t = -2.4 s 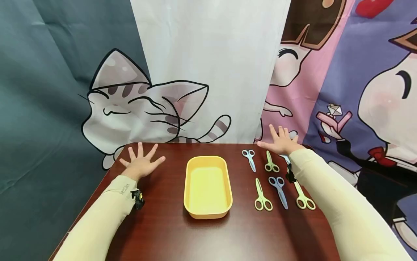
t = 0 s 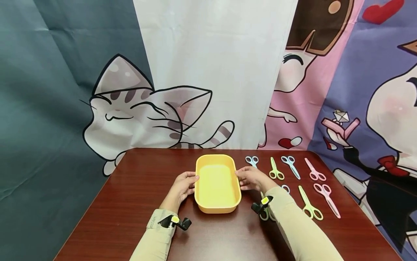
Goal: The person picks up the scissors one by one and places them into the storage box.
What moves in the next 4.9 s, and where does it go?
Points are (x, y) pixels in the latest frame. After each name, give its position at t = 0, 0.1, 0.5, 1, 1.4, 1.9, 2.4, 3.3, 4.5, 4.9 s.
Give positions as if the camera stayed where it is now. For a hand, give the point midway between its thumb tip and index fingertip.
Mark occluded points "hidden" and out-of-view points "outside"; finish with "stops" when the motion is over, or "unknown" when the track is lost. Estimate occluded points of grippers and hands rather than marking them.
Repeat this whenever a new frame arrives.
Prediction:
blue scissors: (253, 162) (253, 162) (253, 162) (253, 164) (239, 151) (214, 163) (212, 167) (210, 173) stops
right hand: (236, 173) (241, 168) (256, 170) (256, 171) (242, 160) (221, 166) (218, 171) (218, 175) (275, 170) (275, 171)

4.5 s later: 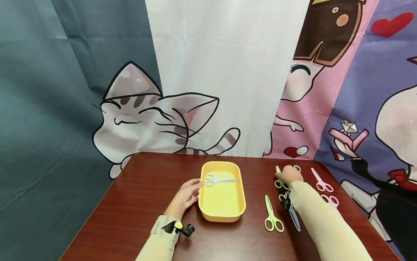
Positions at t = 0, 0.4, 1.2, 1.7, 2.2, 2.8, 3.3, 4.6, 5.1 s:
green scissors: (280, 178) (280, 177) (232, 166) (223, 182) (221, 190) stops
blue scissors: (298, 168) (298, 168) (298, 168) (298, 168) (298, 168) (298, 168) (298, 168) (295, 173) (258, 161)
right hand: (281, 178) (281, 180) (234, 167) (222, 183) (221, 192) (220, 191) (243, 161) (299, 180) (262, 168)

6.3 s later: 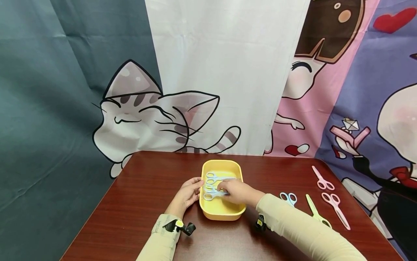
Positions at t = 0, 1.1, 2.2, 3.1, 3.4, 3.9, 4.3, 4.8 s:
pink scissors: (322, 180) (322, 180) hidden (310, 170) (272, 160) (222, 190) (221, 207) (222, 210)
right hand: (220, 196) (221, 201) (310, 171) (311, 174) (273, 162) (223, 192) (220, 208) (222, 211)

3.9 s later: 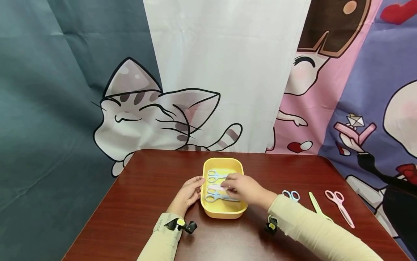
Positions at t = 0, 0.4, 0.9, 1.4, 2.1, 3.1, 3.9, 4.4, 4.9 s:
pink scissors: (223, 189) (222, 206) (223, 209) (225, 208) (225, 208) (225, 208) (222, 208) (221, 208) (227, 207)
right hand: (225, 190) (221, 207) (223, 210) (221, 204) (228, 187) (221, 199) (224, 209) (223, 207) (247, 185)

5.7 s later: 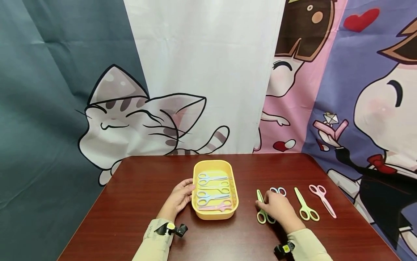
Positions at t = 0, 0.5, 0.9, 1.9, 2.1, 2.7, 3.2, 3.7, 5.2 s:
green scissors: (263, 208) (260, 199) (241, 169) (213, 174) (212, 174) (207, 174) (208, 173) (215, 174) (215, 174)
right hand: (263, 205) (262, 202) (241, 171) (213, 177) (213, 177) (213, 177) (213, 178) (229, 159) (279, 197)

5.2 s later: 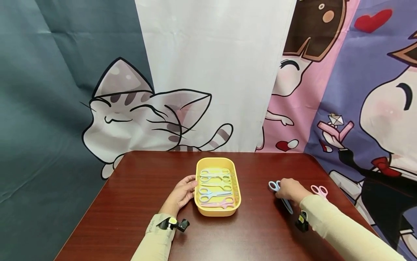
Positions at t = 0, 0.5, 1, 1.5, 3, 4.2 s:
blue scissors: (280, 192) (244, 165) (213, 174) (211, 182) stops
right hand: (282, 196) (246, 171) (218, 177) (216, 185) (275, 175) (304, 200)

